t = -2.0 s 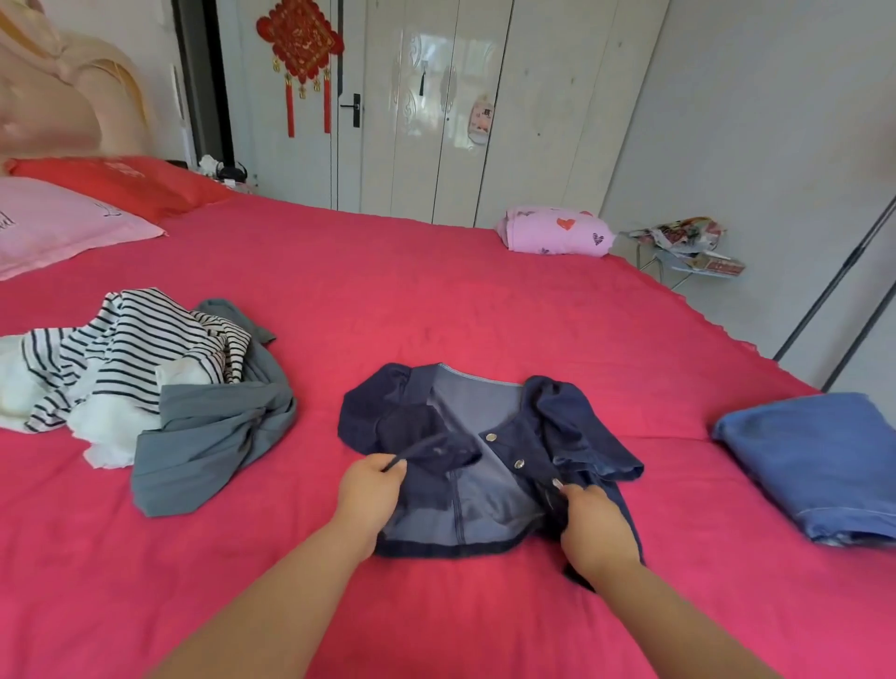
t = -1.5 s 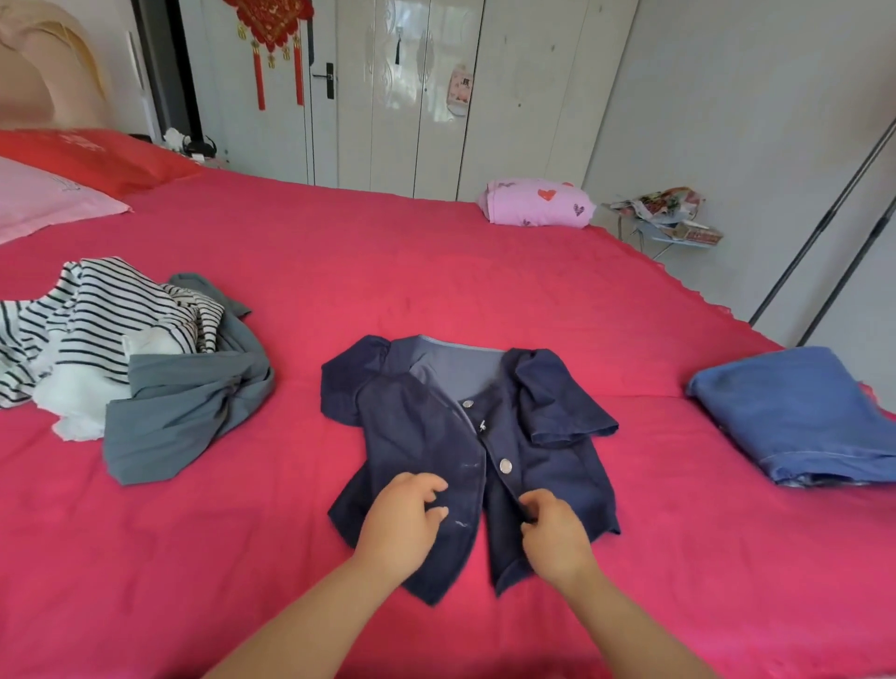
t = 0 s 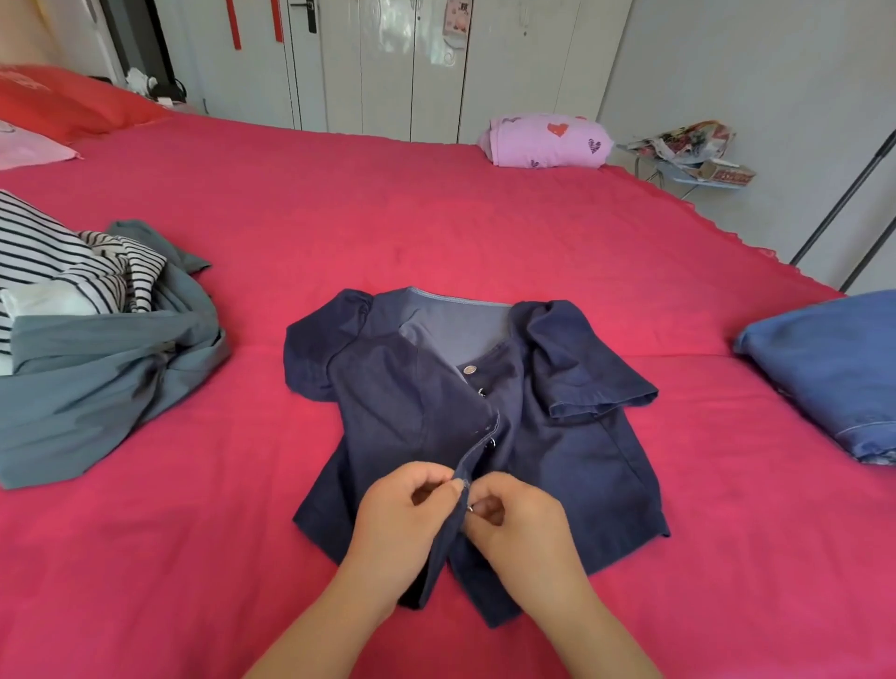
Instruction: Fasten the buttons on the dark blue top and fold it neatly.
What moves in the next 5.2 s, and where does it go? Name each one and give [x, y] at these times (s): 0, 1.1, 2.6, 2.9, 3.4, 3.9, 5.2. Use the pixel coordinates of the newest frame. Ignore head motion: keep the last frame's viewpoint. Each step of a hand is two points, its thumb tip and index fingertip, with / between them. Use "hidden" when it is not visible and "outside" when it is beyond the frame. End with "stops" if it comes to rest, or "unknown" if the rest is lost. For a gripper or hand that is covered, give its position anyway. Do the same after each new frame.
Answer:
dark blue buttoned top: [469, 434] [473, 442] [469, 428] [470, 426] [473, 417] [476, 415] [455, 433]
left hand: [455, 481]/[466, 483] [469, 500]/[481, 500] [443, 432]/[450, 431] [449, 431]/[463, 424] [464, 440]/[479, 430] [477, 441]/[482, 423] [435, 423]/[437, 388]
right hand: [462, 509]/[459, 514] [482, 508]/[480, 487] [471, 441]/[478, 430] [480, 445]/[478, 443] [478, 441]/[474, 437] [482, 432]/[480, 434] [465, 388]/[448, 371]

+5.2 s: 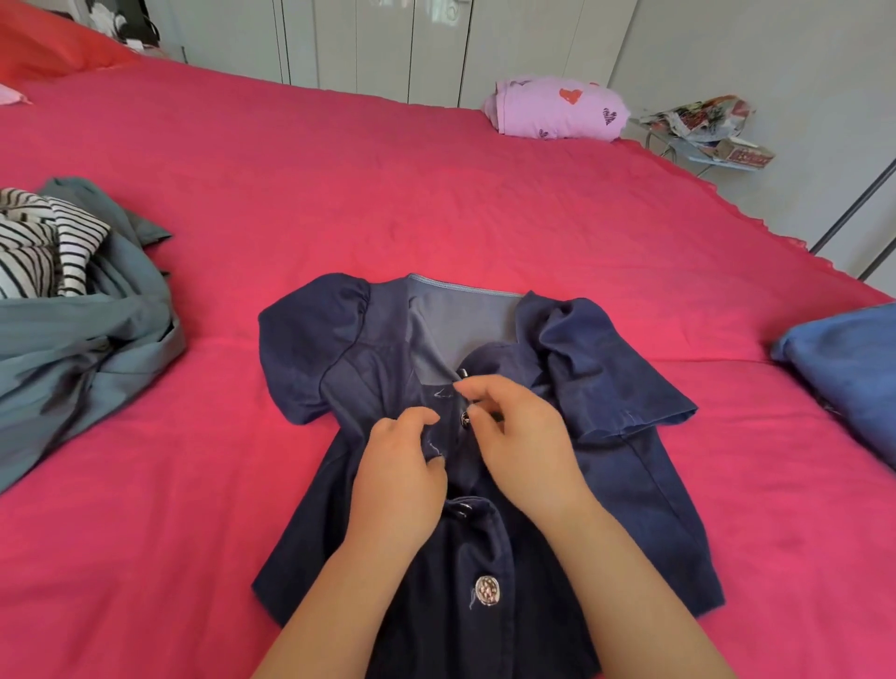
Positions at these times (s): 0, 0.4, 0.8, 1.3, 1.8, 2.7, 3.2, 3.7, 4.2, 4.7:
dark blue buttoned top: [459, 459] [467, 465] [468, 464] [465, 467] [468, 473] [475, 486] [473, 481] [456, 475] [461, 481] [428, 486]
left hand: [435, 445]/[438, 401] [452, 458]/[428, 425] [423, 408]/[424, 437] [459, 417]/[476, 409] [456, 425]/[476, 411] [473, 446]/[470, 452] [466, 428]/[470, 441] [420, 421]/[450, 389] [404, 405]/[406, 427] [403, 402]/[404, 399]
right hand: [474, 405]/[452, 382] [484, 432]/[480, 412] [493, 435]/[482, 411] [477, 433]/[473, 427] [475, 435]/[471, 431] [475, 439]/[482, 415] [474, 441]/[474, 408] [460, 541]/[457, 542] [444, 435]/[446, 412] [416, 438]/[420, 451]

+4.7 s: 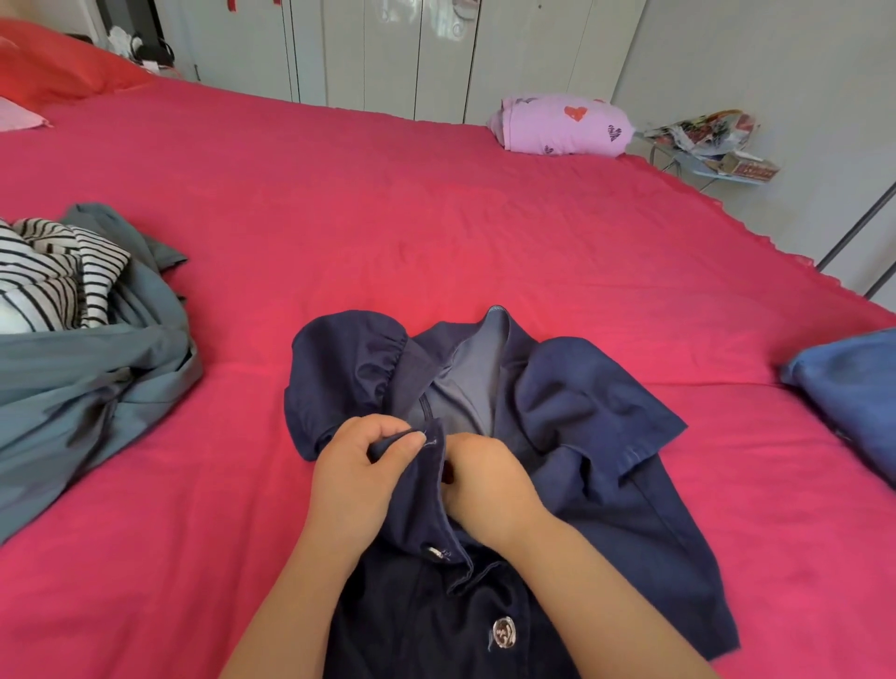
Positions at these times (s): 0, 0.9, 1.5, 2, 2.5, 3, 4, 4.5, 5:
dark blue buttoned top: [441, 518] [482, 431] [484, 428] [488, 430] [482, 441] [481, 491] [503, 502] [510, 551] [531, 552]
left hand: [416, 433]/[417, 431] [469, 331]/[462, 339] [484, 322]/[487, 325] [483, 328]/[488, 327] [474, 319]/[478, 323] [374, 511]/[353, 466] [328, 542]/[335, 478] outside/[344, 581] [387, 538]/[391, 572]
right hand: [428, 468]/[432, 481] [484, 358]/[481, 346] [499, 329]/[480, 332] [490, 338]/[497, 315] [498, 334]/[500, 307] [604, 497]/[597, 470] [810, 562]/[745, 505] [777, 651]/[769, 591] [765, 564]/[712, 519]

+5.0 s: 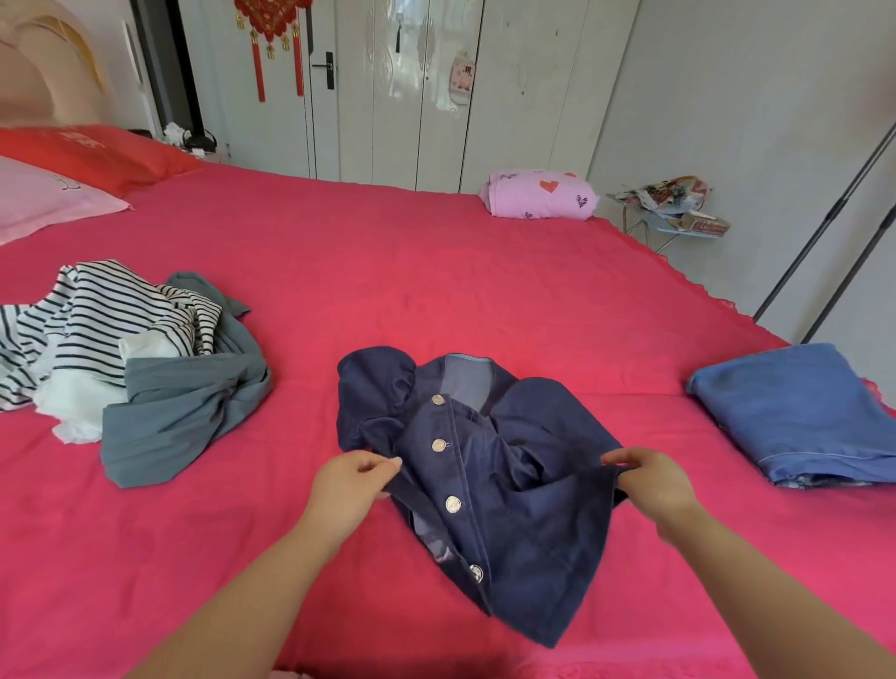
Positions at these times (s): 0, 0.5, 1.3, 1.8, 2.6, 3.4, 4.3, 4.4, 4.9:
dark blue buttoned top: [483, 476] [479, 478] [500, 359] [513, 325] [478, 247] [454, 414] [455, 426] [456, 428] [454, 436]
left hand: [400, 463]/[403, 476] [414, 505]/[422, 475] [340, 276]/[369, 279] [320, 99]/[331, 86] [306, 67]/[351, 72] [324, 489]/[366, 483] [450, 483]/[462, 473] [467, 523]/[469, 496] [362, 465]/[361, 446]
right hand: [625, 486]/[597, 464] [616, 495]/[591, 473] [672, 318]/[664, 311] [757, 179]/[741, 187] [652, 143]/[640, 129] [627, 486]/[590, 466] [503, 499]/[485, 477] [487, 525]/[472, 499] [568, 482]/[569, 456]

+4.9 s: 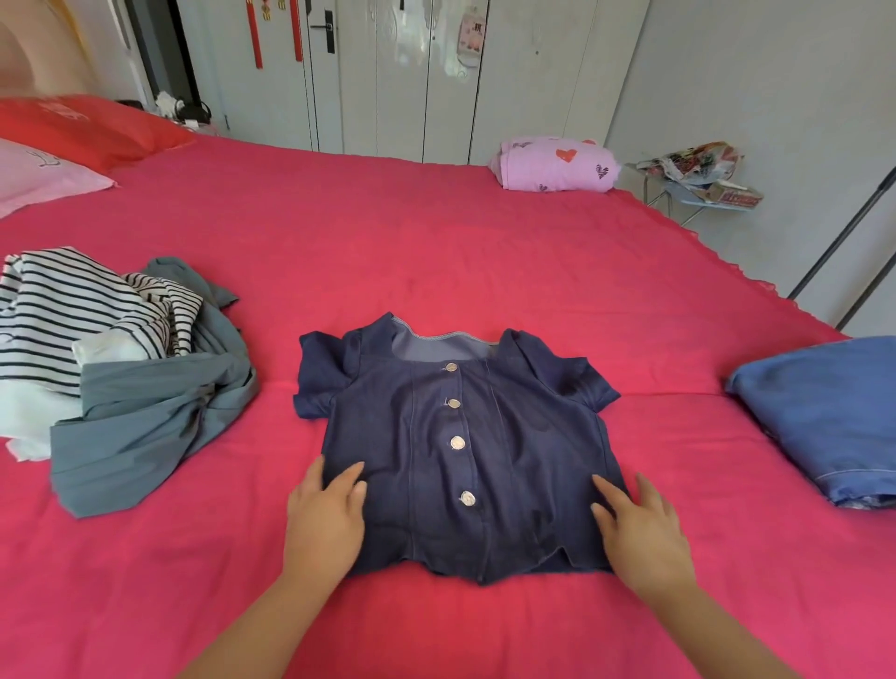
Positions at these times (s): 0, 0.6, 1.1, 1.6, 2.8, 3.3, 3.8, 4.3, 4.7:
dark blue buttoned top: [462, 448] [463, 470] [449, 449] [454, 408] [474, 434] [473, 432] [465, 447] [463, 455] [458, 437]
left hand: [356, 485]/[355, 461] [338, 515]/[338, 478] [318, 386]/[284, 376] [331, 357]/[334, 366] [426, 387]/[439, 357] [392, 414]/[383, 378] [428, 416]/[410, 382] [385, 437]/[370, 391] [421, 396]/[402, 386]
right hand: [595, 503]/[595, 471] [633, 542]/[603, 496] [498, 418]/[489, 387] [369, 367]/[363, 338] [431, 357]/[415, 360] [411, 398]/[398, 381] [534, 371]/[522, 352] [586, 394]/[595, 395] [509, 401]/[488, 397]

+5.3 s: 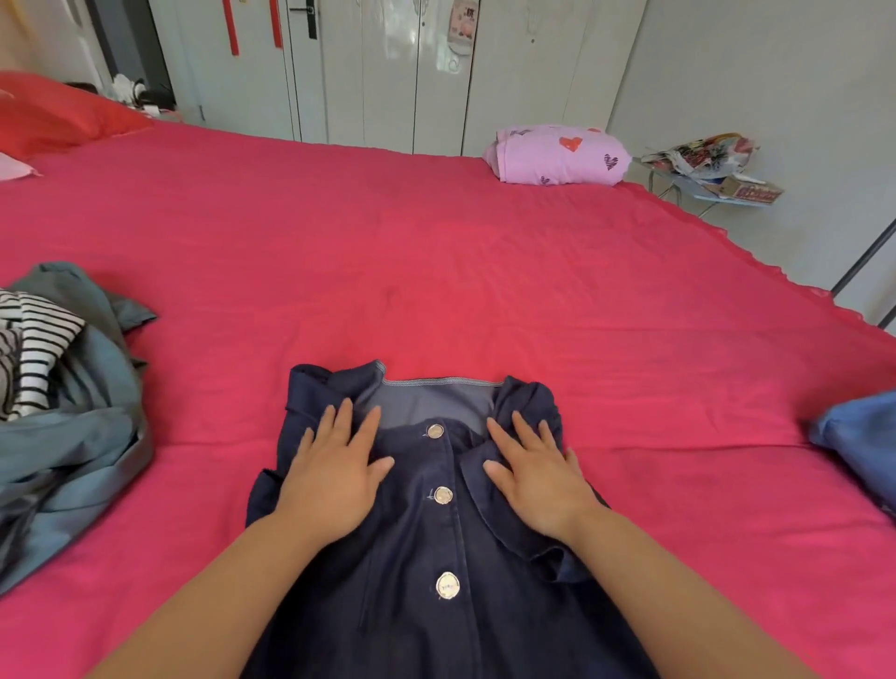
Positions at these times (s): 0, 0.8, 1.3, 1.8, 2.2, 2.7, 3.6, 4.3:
dark blue buttoned top: [441, 532] [448, 559] [498, 569] [425, 538] [458, 549] [349, 578] [340, 626] outside
left hand: [386, 449]/[372, 396] [364, 537]/[393, 504] [586, 422]/[551, 396] [543, 461]/[530, 410] [456, 384]/[464, 352] [293, 431]/[296, 403] [298, 619]/[320, 565] outside
right hand: [489, 457]/[490, 411] [551, 513]/[562, 458] [618, 552]/[646, 504] [660, 643]/[666, 558] [478, 666]/[484, 523] outside/[184, 615] outside/[394, 594] outside

